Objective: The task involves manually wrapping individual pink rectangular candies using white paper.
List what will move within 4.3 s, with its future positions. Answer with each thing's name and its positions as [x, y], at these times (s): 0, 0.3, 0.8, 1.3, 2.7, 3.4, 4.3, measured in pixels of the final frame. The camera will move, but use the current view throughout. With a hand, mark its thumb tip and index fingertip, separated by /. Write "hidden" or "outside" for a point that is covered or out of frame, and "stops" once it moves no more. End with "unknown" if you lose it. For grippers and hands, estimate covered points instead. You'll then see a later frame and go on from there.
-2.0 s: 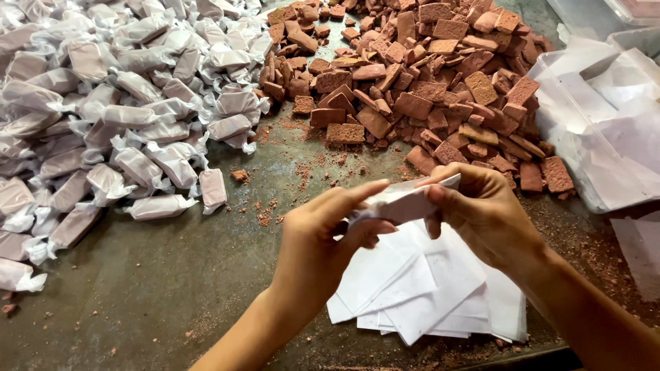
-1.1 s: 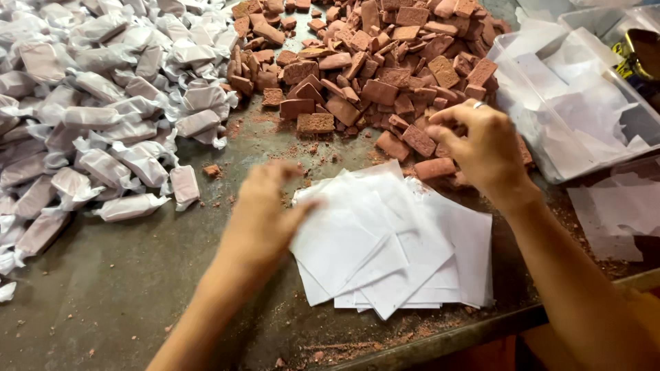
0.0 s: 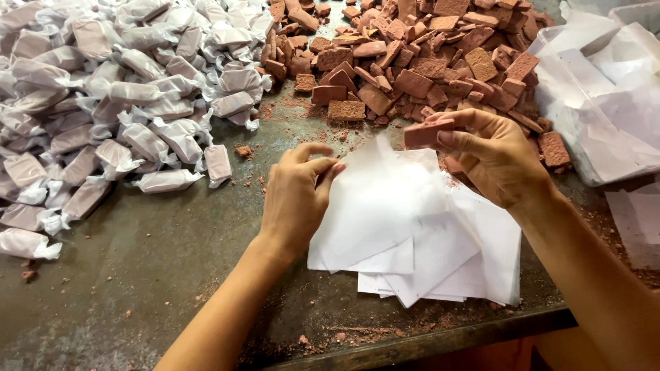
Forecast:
pink rectangular candy: [427, 134] [398, 176] [396, 169] [398, 177] [395, 195] [398, 179] hidden
white wrapping paper sheet: [371, 196] [366, 184] [386, 179] [392, 178] [395, 191] [398, 178] hidden
left hand: [341, 166]/[340, 168] [362, 169]/[349, 174] [382, 179]/[369, 142] [385, 181]/[380, 157] [397, 196]/[387, 184] [384, 192]/[391, 174] [339, 191]/[331, 163]
right hand: [444, 138]/[445, 121] [418, 174]/[419, 165] [410, 173]/[418, 149] [407, 186]/[392, 160] [400, 194]/[402, 184] [416, 163]/[412, 160] [455, 121]/[450, 106]

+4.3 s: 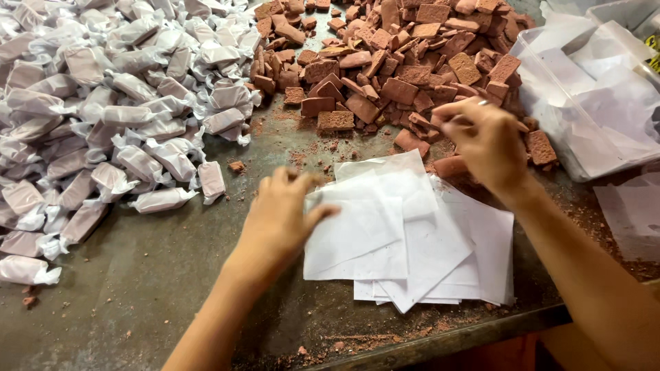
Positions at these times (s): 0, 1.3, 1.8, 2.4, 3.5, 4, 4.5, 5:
pink rectangular candy: hidden hidden [420, 133] [363, 190] [376, 184] [395, 169] [369, 181] [373, 200]
white wrapping paper sheet: [356, 222] [357, 194] [350, 190] [345, 180] [376, 181] [401, 166] [376, 175] [374, 197]
left hand: [332, 202]/[322, 174] [334, 184]/[323, 187] [323, 172]/[320, 172] [349, 194]/[333, 147] [369, 198]/[363, 184] [341, 173]/[329, 141] [364, 187]/[348, 195] [372, 196]/[365, 180]
right hand: [442, 127]/[436, 112] [632, 253]/[629, 210] [417, 150]/[422, 137] [388, 182]/[367, 157] [386, 189]/[381, 175] [414, 172]/[408, 159] [410, 188]/[374, 159] [392, 190]/[386, 187]

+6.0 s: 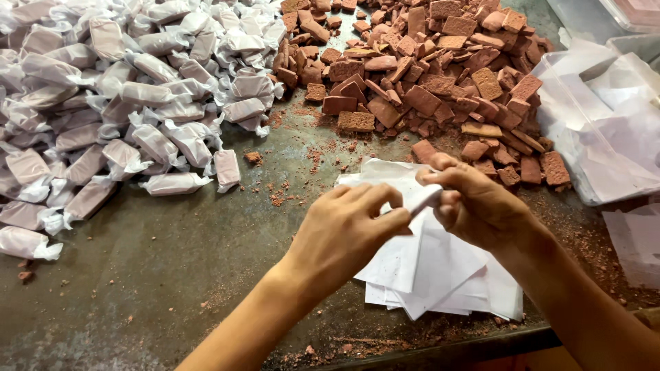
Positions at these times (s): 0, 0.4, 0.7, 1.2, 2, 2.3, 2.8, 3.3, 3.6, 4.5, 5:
pink rectangular candy: [424, 151] [424, 151] [433, 161] [434, 148] [441, 142] [440, 143] [425, 155] [393, 182] [391, 190] [388, 186] [398, 185]
white wrapping paper sheet: hidden [376, 241] [366, 216] [363, 197] [360, 190] [358, 190] [354, 188] [375, 183] [384, 183] [392, 182] [412, 183]
left hand: [407, 222]/[399, 214] [353, 212]/[331, 181] [345, 197]/[335, 172] [340, 170]/[341, 158] [328, 166]/[326, 162] [328, 160]/[328, 158] [330, 160]/[319, 165] [356, 155]/[350, 153] [386, 193]/[365, 145] [383, 184]/[370, 140] [385, 208]/[395, 183]
right hand: [434, 171]/[439, 164] [462, 138]/[460, 129] [429, 173]/[434, 148] [446, 149]/[439, 128] [453, 140]/[453, 129] [452, 141]/[453, 130] [438, 157]/[439, 135] [410, 179]/[404, 166] [412, 187]/[419, 144] [424, 184]/[426, 163] [425, 190]/[410, 179]

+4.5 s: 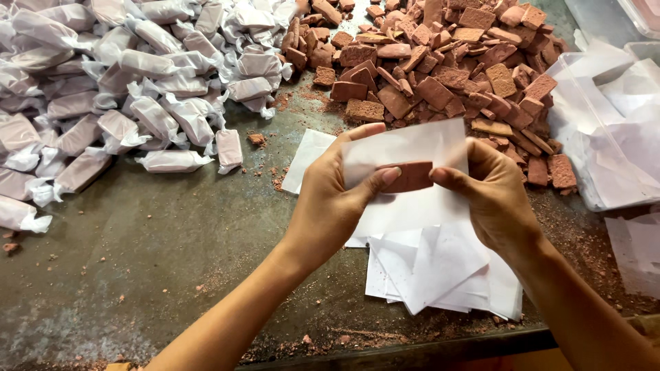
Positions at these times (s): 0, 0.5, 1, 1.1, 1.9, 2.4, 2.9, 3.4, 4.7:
pink rectangular candy: [405, 176] [417, 175] [407, 175] [412, 174] [411, 187] [419, 171] [420, 187] hidden hidden
white wrapping paper sheet: [405, 173] [427, 175] [412, 168] [415, 168] [419, 184] [419, 171] [420, 187] hidden hidden
white wrapping paper sheet: hidden hidden hidden hidden [343, 165] [343, 165] [343, 165] [354, 166] [343, 135]
left hand: [398, 174]/[387, 128] [398, 199]/[413, 173] [406, 180]/[391, 182] [400, 171]/[381, 180] [415, 204]/[406, 187] [400, 190]/[409, 158] [404, 192]/[404, 196] [322, 160]/[306, 160] [319, 125]/[331, 123]
right hand: [438, 177]/[439, 156] [439, 183]/[422, 172] [420, 192]/[426, 122] [427, 188]/[437, 116] [431, 195]/[433, 178] [449, 159]/[452, 159] [437, 166]/[443, 169] [449, 139]/[445, 134] [439, 107]/[437, 88]

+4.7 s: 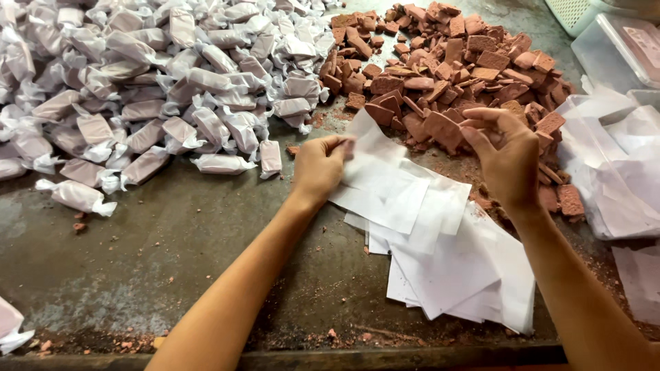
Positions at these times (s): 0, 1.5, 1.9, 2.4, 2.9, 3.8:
pink rectangular candy: [476, 125] [402, 165] [402, 170] [421, 155] [397, 142] [409, 169]
white wrapping paper sheet: [371, 153] [400, 162] [401, 167] [424, 153] [397, 138] [422, 166]
left hand: [351, 142]/[361, 141] [390, 160]/[382, 142] [396, 164]/[388, 141] [373, 144]/[370, 114] [393, 148]/[375, 149] [406, 164]/[405, 155]
right hand: [460, 133]/[459, 116] [414, 161]/[407, 162] [416, 164]/[410, 165] [436, 156]/[430, 147] [452, 148]/[449, 116] [460, 139]/[475, 141]

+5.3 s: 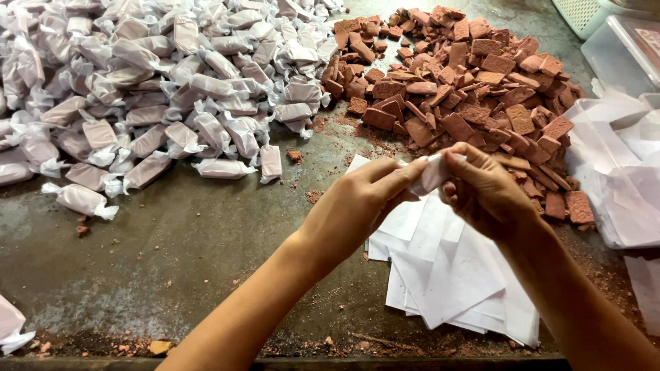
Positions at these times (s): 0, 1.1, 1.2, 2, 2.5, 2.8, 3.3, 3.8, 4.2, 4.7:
brownish rectangular candy: hidden hidden hidden [416, 141] [422, 153] [424, 162] [422, 158] [409, 169] stops
white wrapping paper sheet: hidden [391, 204] [405, 217] [418, 225] [417, 224] [405, 209] [379, 181] [403, 172] [403, 168] [409, 172]
left hand: [412, 187]/[425, 160] [355, 184]/[349, 186] [356, 184]/[352, 185] [381, 212]/[377, 189] [381, 210]/[373, 200] [376, 180]/[368, 182] [371, 159]/[370, 157] [406, 169]/[394, 154] [399, 166]/[387, 151] [409, 170]/[396, 152]
right hand: [450, 159]/[448, 160] [445, 155]/[440, 149] [432, 162]/[424, 148] [425, 165]/[427, 154] [430, 168]/[431, 149] [437, 171]/[439, 153] [444, 163]/[438, 144] [423, 177]/[417, 153] [438, 161]/[431, 147] [424, 172]/[421, 158]

